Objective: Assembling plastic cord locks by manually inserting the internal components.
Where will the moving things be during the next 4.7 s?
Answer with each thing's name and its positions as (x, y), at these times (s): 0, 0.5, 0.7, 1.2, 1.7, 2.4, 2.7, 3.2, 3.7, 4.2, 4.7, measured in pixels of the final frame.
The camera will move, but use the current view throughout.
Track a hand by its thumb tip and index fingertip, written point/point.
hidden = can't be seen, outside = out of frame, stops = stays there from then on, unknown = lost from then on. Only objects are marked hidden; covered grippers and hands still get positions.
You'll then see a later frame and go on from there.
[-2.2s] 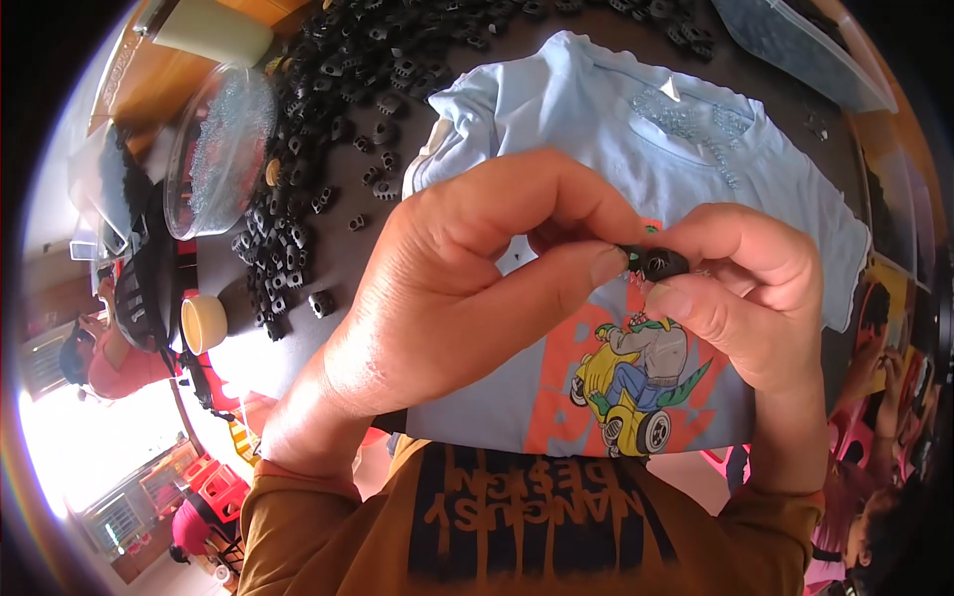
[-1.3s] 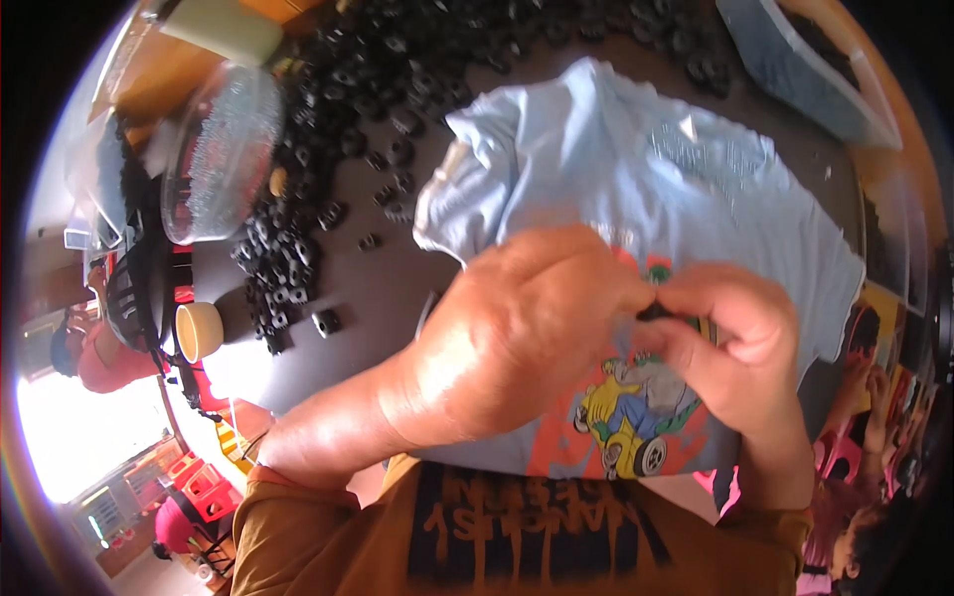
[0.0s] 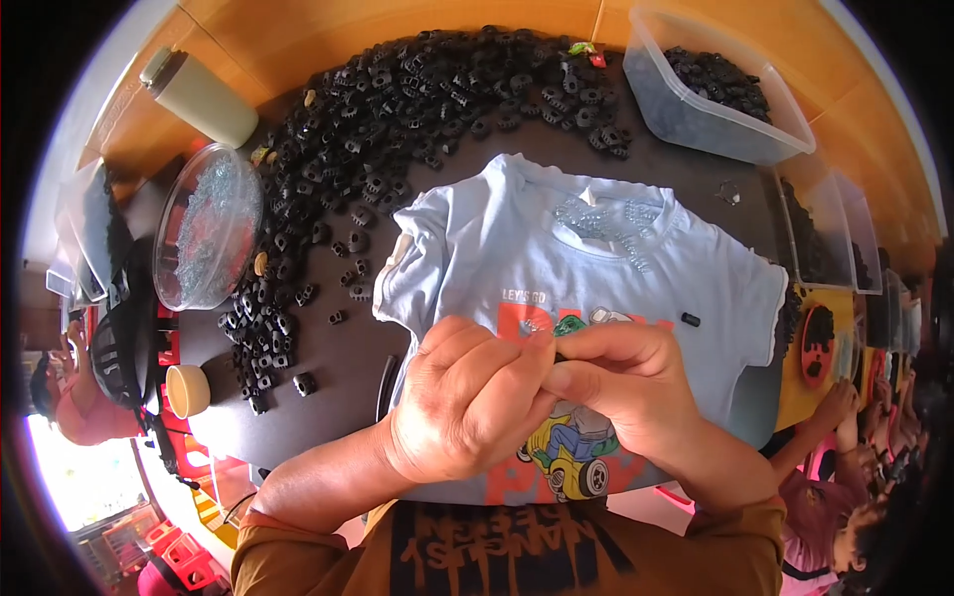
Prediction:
black cord lock housing: hidden hidden hidden hidden hidden hidden hidden (287, 304) (612, 235) (547, 334) (541, 331)
black cord lock plunger: hidden hidden hidden hidden hidden hidden hidden hidden (633, 270) (582, 366) (565, 362)
left hand: (536, 377)/(551, 327) (548, 382)/(574, 338) (584, 423)/(607, 388) (593, 460)/(594, 447) (598, 458)/(600, 444) (605, 460)/(613, 452) (605, 458)/(621, 448) (598, 459)/(609, 450) (574, 472)/(591, 456) (532, 381)/(528, 299) (507, 351)/(535, 303)
right hand: (557, 374)/(541, 354) (714, 105)/(717, 87) (717, 79)/(737, 47) (326, 297)/(323, 283) (337, 295)/(335, 286) (299, 309)/(294, 308) (307, 318)/(306, 314) (298, 312)/(300, 299) (642, 237)/(599, 244) (577, 309)/(537, 326) (565, 312)/(525, 328)

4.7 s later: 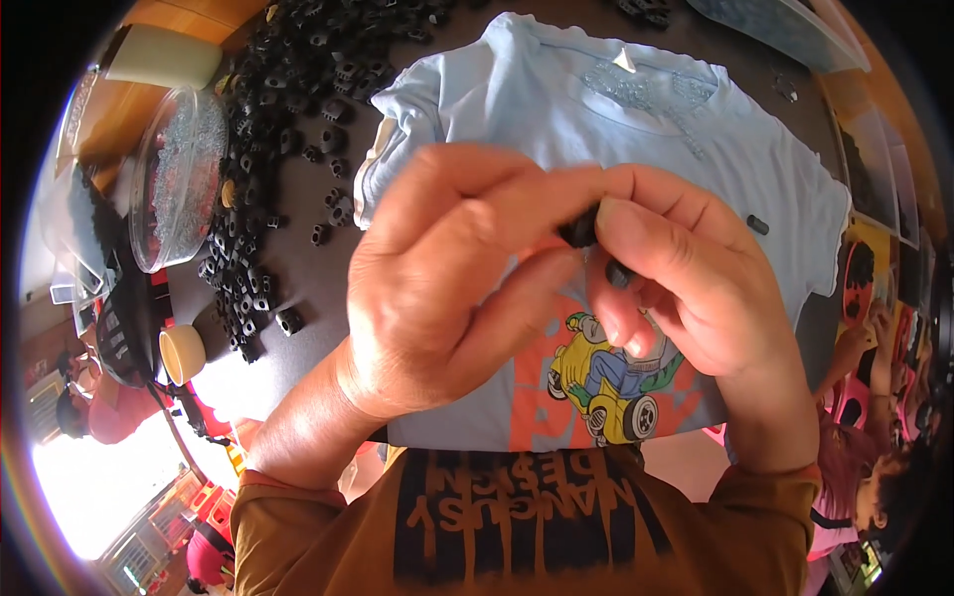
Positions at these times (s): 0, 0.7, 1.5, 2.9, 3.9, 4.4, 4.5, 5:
black cord lock housing: (581, 226) (580, 204) (671, 152) (623, 214) (608, 236) (619, 227) (613, 227) (602, 244)
black cord lock plunger: (619, 273) (608, 282) hidden hidden (475, 253) (483, 262) (468, 248) (478, 260)
small metal spring: hidden hidden (579, 227) (594, 221) (590, 258) (602, 258) (592, 248) (585, 248)
left hand: (534, 256)/(572, 182) (590, 304)/(583, 269) (539, 237)/(564, 217) (539, 231)/(560, 196) (547, 260)/(553, 237) (556, 272)/(561, 246) (547, 261)/(553, 236) (539, 247)/(545, 221)
right hand: (618, 196)/(558, 223) (629, 192)/(572, 202) (649, 162)/(636, 149) (606, 238)/(592, 214) (597, 301)/(587, 214) (632, 260)/(592, 167) (630, 268)/(602, 158) (606, 284)/(596, 172)

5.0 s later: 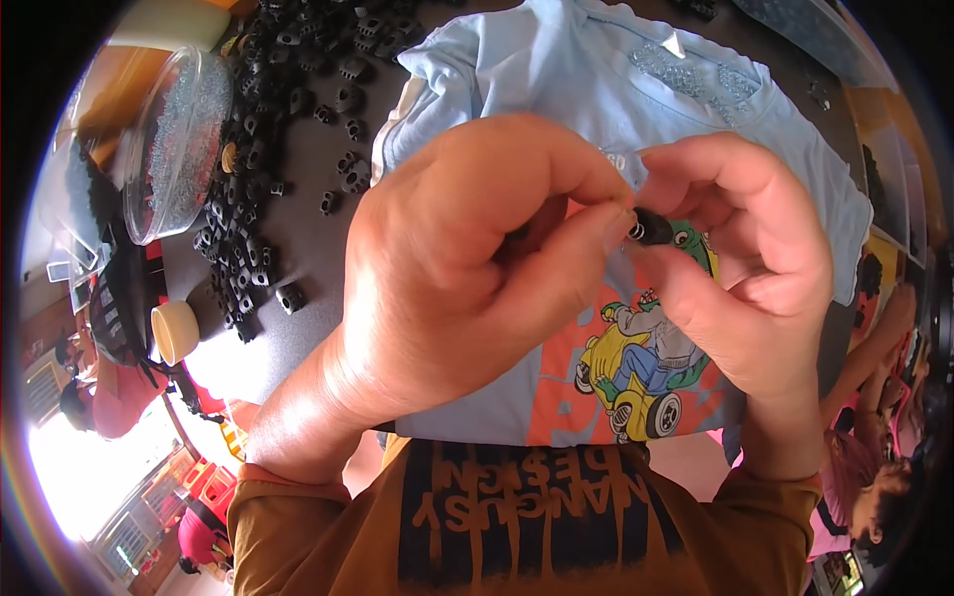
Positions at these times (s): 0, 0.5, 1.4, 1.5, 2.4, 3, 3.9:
black cord lock housing: (651, 228) (654, 215) (674, 169) (668, 174) (660, 199) (651, 206) (638, 224)
black cord lock plunger: (516, 235) (525, 219) (542, 186) (544, 183) (590, 171) (617, 190) hidden
small metal spring: (635, 231) (645, 212) (672, 159) (659, 164) (654, 192) (642, 200) hidden
left hand: (585, 226)/(595, 197) (575, 232)/(620, 180) (548, 164)/(607, 162) (535, 178)/(612, 147) (582, 174)/(609, 134) (594, 163)/(596, 150) (590, 217)/(602, 188)
right hand: (650, 272)/(653, 150) (652, 258)/(657, 145) (688, 205)/(678, 148) (681, 212)/(668, 155) (667, 238)/(671, 131) (658, 247)/(665, 139) (644, 261)/(659, 187)

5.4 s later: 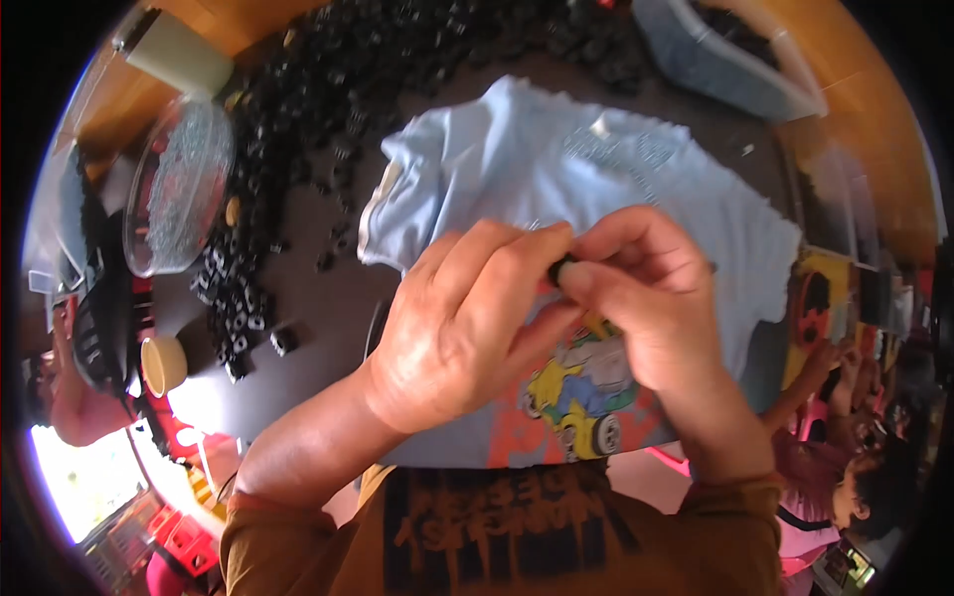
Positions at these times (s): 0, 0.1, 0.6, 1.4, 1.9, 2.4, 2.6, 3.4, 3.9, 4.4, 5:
black cord lock housing: (562, 271) (602, 228) hidden hidden hidden hidden hidden hidden hidden hidden hidden
black cord lock housing: hidden hidden hidden hidden hidden (371, 178) (622, 131) (631, 239) (604, 288) (594, 308) (610, 288)
small metal spring: hidden hidden hidden hidden hidden hidden hidden hidden (590, 298) (581, 301) (605, 282)
left hand: (547, 300)/(561, 217) (543, 313)/(548, 199) (580, 399)/(607, 374) (628, 421)/(646, 415) (626, 389)/(647, 386) (595, 414)/(599, 403) (573, 432)/(599, 415) (514, 248)/(515, 229) (560, 296)/(575, 249) (551, 305)/(557, 272) (516, 332)/(542, 237)
right hand: (584, 276)/(589, 245) (623, 237)/(633, 213) (681, 31)/(686, 10) (330, 228)/(330, 216) (368, 248)/(361, 229) (381, 179)/(392, 172) (646, 111)/(588, 123) (658, 212)/(623, 242) (637, 277)/(591, 273) (620, 317)/(584, 295) (637, 290)/(601, 273)

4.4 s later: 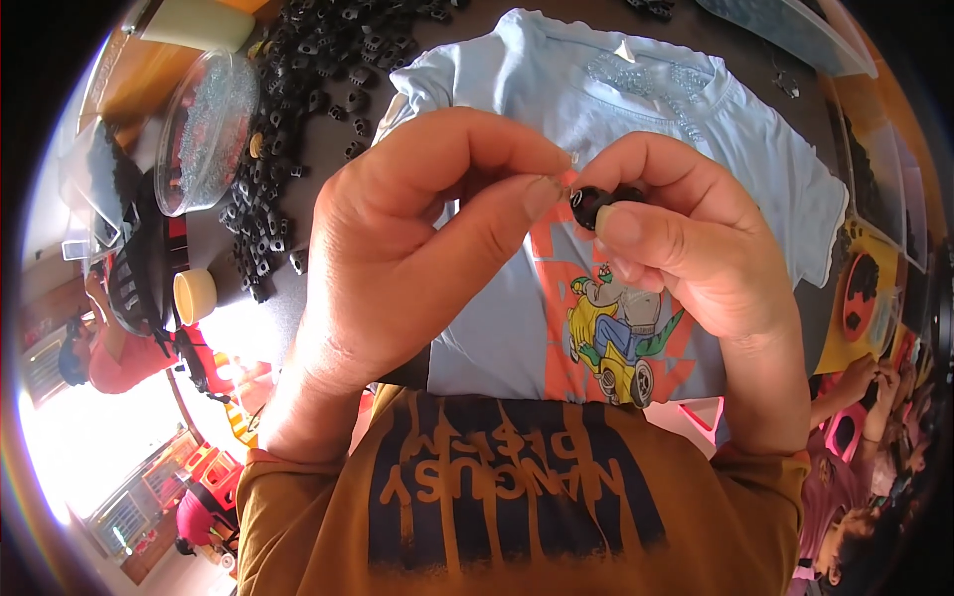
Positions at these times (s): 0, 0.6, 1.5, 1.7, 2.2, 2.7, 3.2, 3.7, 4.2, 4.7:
black cord lock housing: (592, 207) (611, 187) (728, 51) (721, 33) (731, 25) (710, 76) (615, 114) (587, 137) (563, 157) (551, 183)
black cord lock plunger: (628, 195) hidden hidden hidden hidden (649, 101) (585, 145) (499, 134) (460, 133) (504, 187)
small metal spring: (575, 197) (606, 181) hidden hidden hidden (714, 36) (622, 91) (584, 129) (556, 154) hidden
light blue dinosaur T-shirt: (599, 212) (599, 212) (595, 206) (591, 183) stops
left hand: (539, 198)/(547, 164) (512, 235)/(531, 130) (459, 192)/(459, 106) (441, 171)/(447, 86) (456, 153)/(456, 93) (574, 179)/(574, 114) (562, 181)/(562, 132) (481, 139)/(494, 106) (436, 145)/(458, 82) (466, 203)/(481, 162)
right hand: (618, 214)/(584, 196) (639, 188)/(604, 174) (746, 48)/(721, 37) (737, 33)/(716, 26) (744, 20)/(717, 13) (767, 85)/(664, 7) (675, 132)/(570, 72) (605, 170)/(572, 103) (580, 190)/(545, 124) (561, 215)/(538, 159)

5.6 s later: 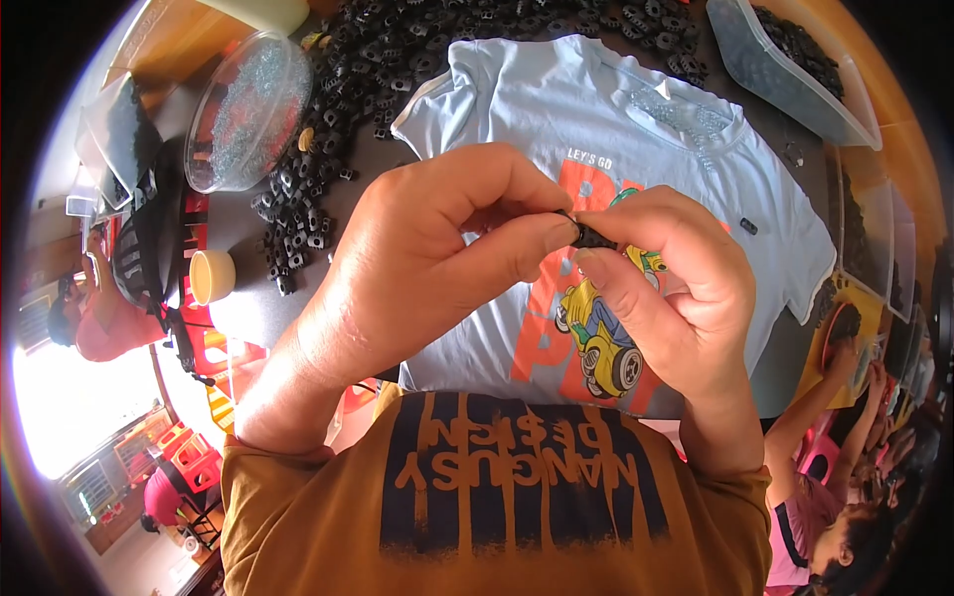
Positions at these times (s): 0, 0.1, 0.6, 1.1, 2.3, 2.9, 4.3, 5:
black cord lock housing: (595, 237) (596, 234) (613, 221) (633, 144) (604, 239) (585, 249) (589, 231) hidden
black cord lock plunger: (571, 226) (574, 226) hidden hidden (547, 219) (555, 235) (580, 210) hidden
small metal spring: hidden hidden (604, 215) hidden (595, 234) (578, 245) hidden hidden
left hand: (552, 245)/(555, 211) (555, 236)/(559, 218) (565, 258)/(572, 249) (567, 323)/(594, 308) (525, 219)/(540, 186) (541, 229)/(549, 212) (568, 256)/(590, 168) (543, 297)/(550, 209)
right hand: (585, 260)/(589, 238) (585, 256)/(590, 229) (607, 238)/(605, 204) (642, 161)/(632, 138) (617, 266)/(596, 227) (589, 277)/(580, 241) (627, 234)/(589, 222) (773, 92)/(755, 79)

